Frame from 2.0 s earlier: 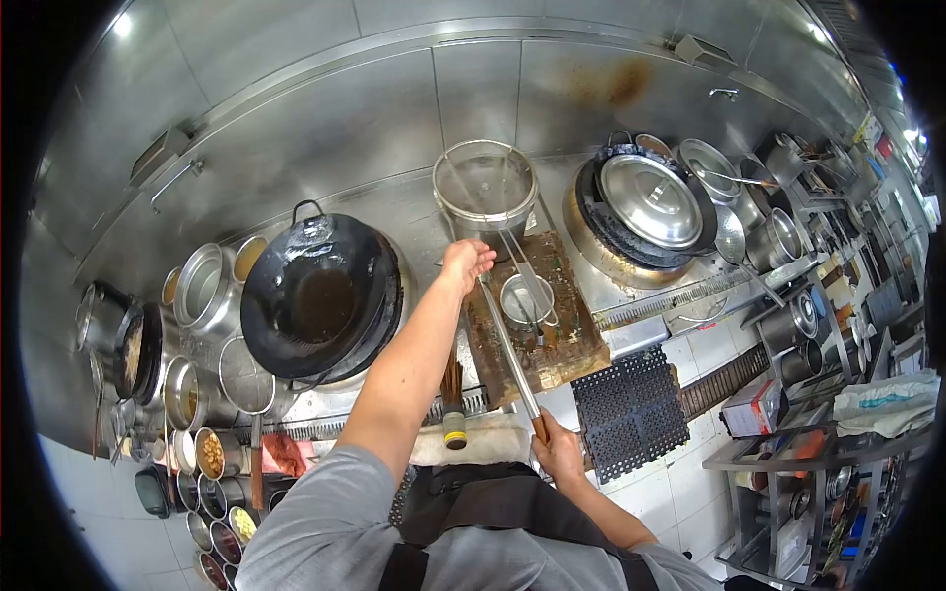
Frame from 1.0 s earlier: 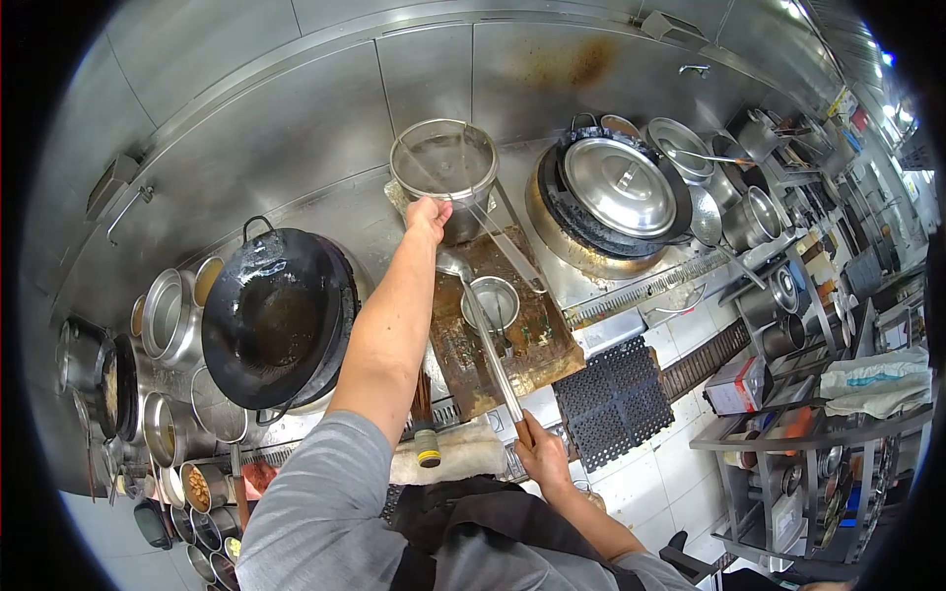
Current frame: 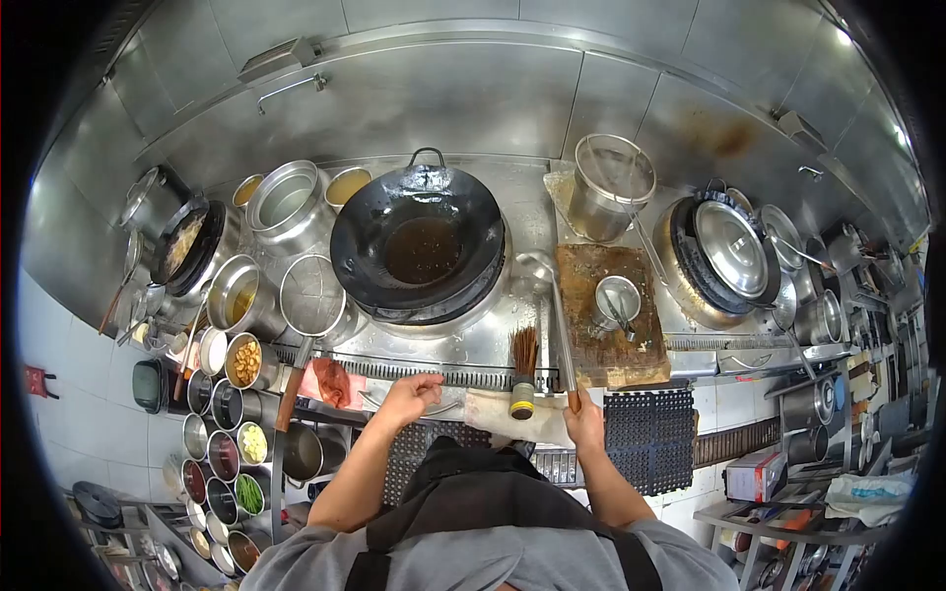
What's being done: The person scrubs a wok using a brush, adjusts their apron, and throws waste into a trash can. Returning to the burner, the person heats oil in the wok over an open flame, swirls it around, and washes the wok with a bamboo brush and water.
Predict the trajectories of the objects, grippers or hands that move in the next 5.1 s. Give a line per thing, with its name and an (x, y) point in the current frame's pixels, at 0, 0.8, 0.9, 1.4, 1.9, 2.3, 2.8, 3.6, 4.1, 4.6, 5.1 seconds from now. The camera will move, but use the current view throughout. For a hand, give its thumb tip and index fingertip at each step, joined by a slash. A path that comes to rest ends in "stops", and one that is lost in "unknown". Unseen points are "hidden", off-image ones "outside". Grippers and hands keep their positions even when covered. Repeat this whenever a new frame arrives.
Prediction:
long steel ladle with wooden grip: (562, 325) (563, 259) (548, 264) (546, 325) (462, 318) (430, 305) (425, 312) stops
small steel cup with strainer: (616, 301) (616, 301) (616, 301) (616, 301) (616, 301) (616, 301) (616, 301) (616, 301) (616, 301) (614, 300) (580, 283)
left hand: (437, 393)/(440, 383) (368, 451)/(367, 438) (372, 449)/(371, 436) (419, 439)/(423, 423) (401, 469)/(401, 468) (379, 460)/(384, 449) (484, 452)/(491, 446) (554, 346)/(546, 343) (550, 347)/(544, 343) (595, 301)/(591, 304) (559, 283)/(556, 286)
right hand: (568, 408)/(579, 384) (553, 330)/(570, 308) (545, 338)/(562, 315) (526, 419)/(546, 397) (498, 414)/(503, 387) (455, 388)/(457, 366) (606, 417)/(610, 415) (661, 367)/(662, 368) (660, 367)/(660, 365) (656, 364)/(657, 357) (628, 365)/(626, 355)

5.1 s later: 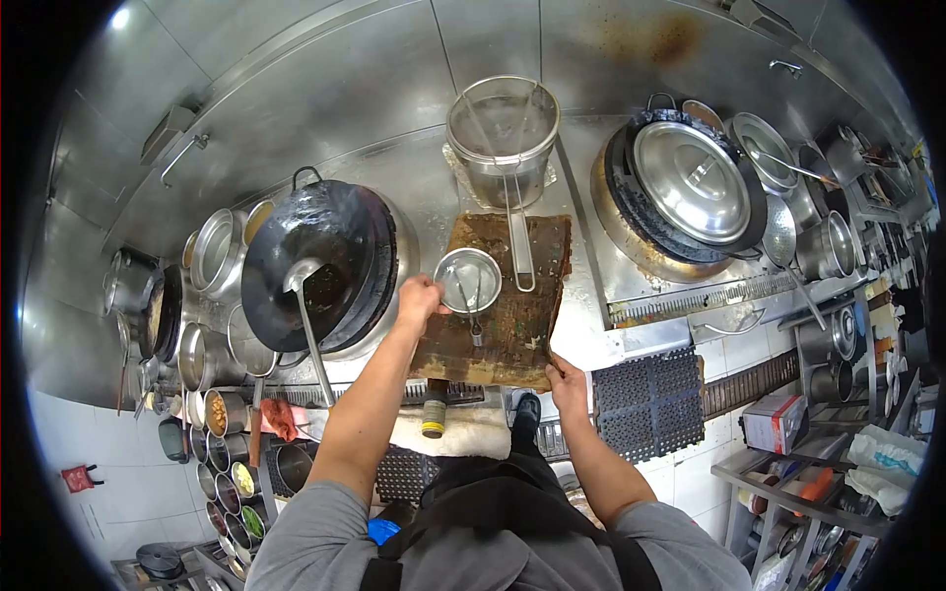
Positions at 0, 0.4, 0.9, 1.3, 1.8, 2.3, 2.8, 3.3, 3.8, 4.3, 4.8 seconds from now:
greasy brown cardboard sheet: (495, 304) (451, 325) (445, 368) (440, 358) (402, 350) (327, 404) (302, 393) (311, 379) (302, 389) (373, 433) (765, 386)
small steel cup with strainer: (467, 281) (435, 267) (491, 252) (527, 246) stops
bamboo wok brush: (435, 409) (435, 409) (435, 409) (435, 409) (435, 409) (431, 384) (474, 299) (443, 243) (449, 369) (448, 395) (448, 395)
left hand: (441, 287)/(439, 291) (408, 277)/(407, 280) (471, 263)/(472, 264) (506, 255)/(505, 256) (405, 429)/(392, 416) (313, 424)/(308, 425) (283, 419)/(280, 417) (294, 429)/(286, 428) (276, 408)/(272, 406) (336, 451)/(345, 454) (830, 390)/(836, 390)
right hand: (547, 367)/(547, 352) (494, 385)/(487, 375) (492, 427)/(484, 416) (489, 431)/(486, 413) (429, 379)/(431, 362) (424, 421)/(444, 399) (469, 338)/(490, 314) (457, 258)/(463, 233) (443, 406)/(459, 380) (530, 534)/(548, 528) (586, 570)/(593, 567)

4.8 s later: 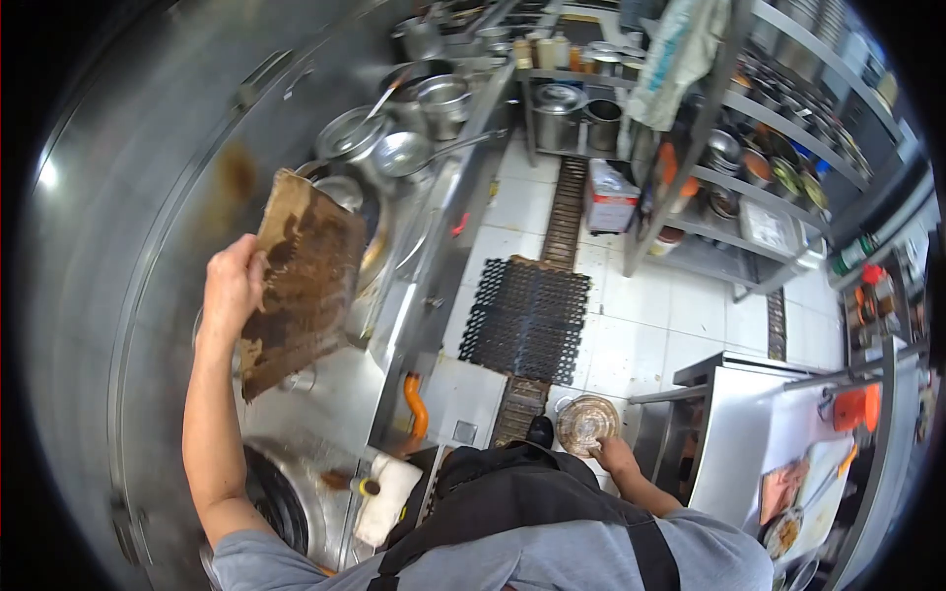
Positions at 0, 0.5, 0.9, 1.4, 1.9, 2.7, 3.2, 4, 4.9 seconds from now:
greasy brown cardboard sheet: (301, 284) (479, 110) (575, 165) (740, 245) (851, 274) (847, 229) (829, 235) (811, 243) (802, 241)
left hand: (259, 257)/(256, 253) (454, 90)/(462, 84) (577, 154)/(585, 155) (738, 232)/(739, 237) (853, 262)/(853, 265) (858, 214)/(855, 213) (829, 223)/(826, 224) (813, 251)/(811, 247) (804, 250)/(800, 248)
right hand: (591, 451)/(598, 442) (646, 401)/(654, 402) (708, 400)/(710, 404) (757, 345)/(757, 348) (805, 324)/(804, 329) (858, 329)/(855, 332) (869, 332)/(865, 337) (859, 316)/(856, 322) (842, 325)/(838, 329)

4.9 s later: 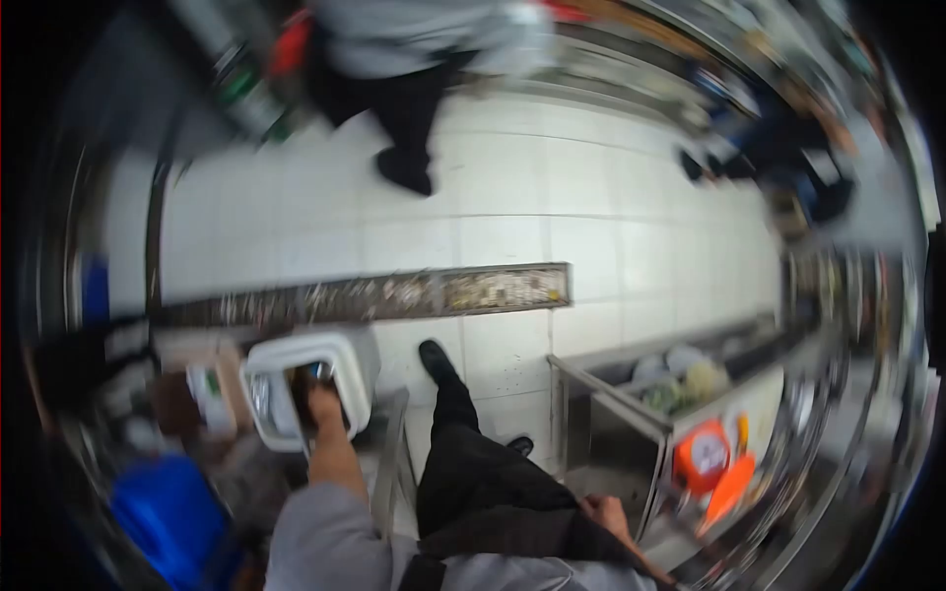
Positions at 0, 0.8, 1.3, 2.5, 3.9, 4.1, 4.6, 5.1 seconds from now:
long steel ladle with wooden grip: hidden hidden outside outside outside outside (730, 590) outside
left hand: (326, 382)/(320, 382) (601, 507)/(597, 499) outside (643, 585)/(644, 581) (744, 538)/(744, 537) (741, 552)/(740, 551) (747, 574)/(746, 574) (728, 579)/(728, 577)
right hand: (581, 500)/(584, 500) (575, 587)/(568, 588) outside outside outside outside (729, 590)/outside outside

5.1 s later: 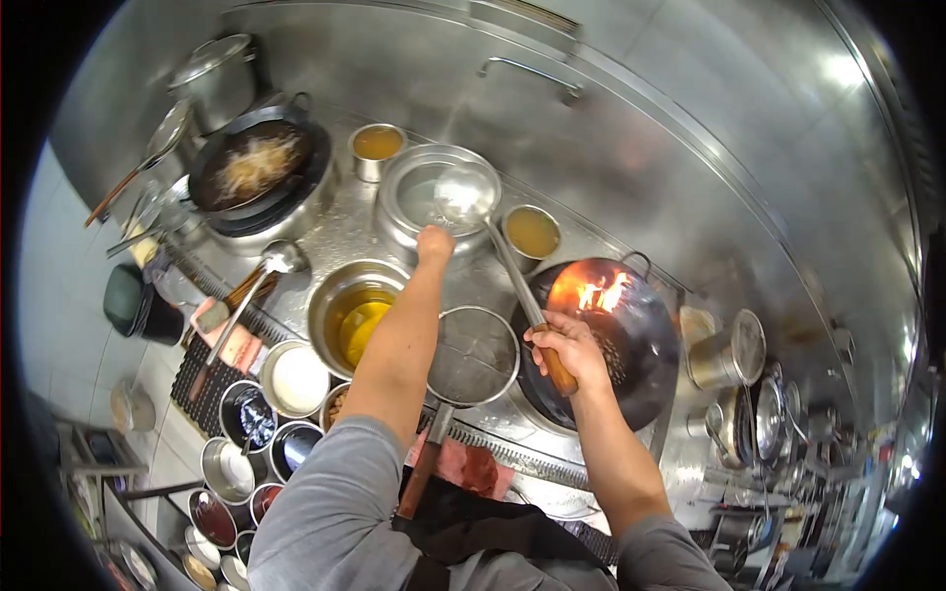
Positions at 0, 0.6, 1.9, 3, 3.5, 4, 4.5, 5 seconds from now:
long steel ladle with wooden grip: (514, 275) (700, 365) (654, 472) stops
black two-handled wok: (606, 340) (606, 340) (603, 347) (617, 358) (606, 365) (623, 386) (644, 388) (723, 308)
red rag: (476, 467) (476, 467) (590, 441) (596, 445) (580, 451) (599, 489) (650, 480) (753, 368)
left hand: (443, 239)/(437, 238) (478, 451)/(454, 445) (592, 421)/(585, 413) (594, 437)/(599, 429) (581, 439)/(583, 428) (599, 468)/(605, 460) (648, 460)/(651, 448) (755, 350)/(754, 346)
right hand: (536, 333)/(530, 318) (697, 421)/(701, 412) (575, 525)/(574, 515) (607, 562)/(606, 556) (596, 574)/(595, 567) (597, 567)/(598, 559) (597, 570)/(595, 564) (595, 578)/(593, 571)

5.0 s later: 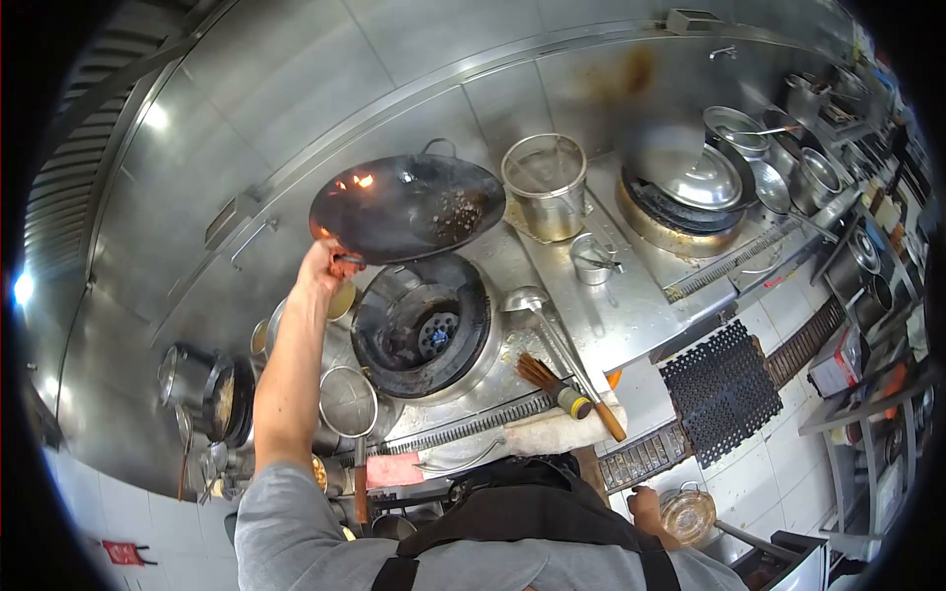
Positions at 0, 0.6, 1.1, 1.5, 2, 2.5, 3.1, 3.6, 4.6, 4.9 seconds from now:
long steel ladle with wooden grip: (568, 355) (568, 355) (568, 355) (568, 355) (569, 338) (326, 242) (260, 268) (272, 292) (310, 342) (362, 350)
black two-handled wok: (408, 208) (466, 125) (416, 181) (401, 338) (405, 321) stops
red rag: (340, 260) (411, 98) (335, 196) (338, 403) (396, 395) (377, 451) stops
left hand: (345, 243)/(350, 239) (415, 94)/(410, 93) (339, 190)/(329, 178) (335, 396)/(330, 380) (396, 389)/(400, 385) (386, 453)/(367, 441) (384, 460)/(370, 445) stops
right hand: (632, 497)/(632, 490) (622, 536)/(626, 529) (642, 520)/(644, 513) (666, 438)/(667, 435) (605, 393)/(612, 394) (334, 312)/(337, 298) (265, 286)/(261, 278) (287, 323)/(276, 308) (296, 356)/(301, 359) (354, 368)/(361, 368)

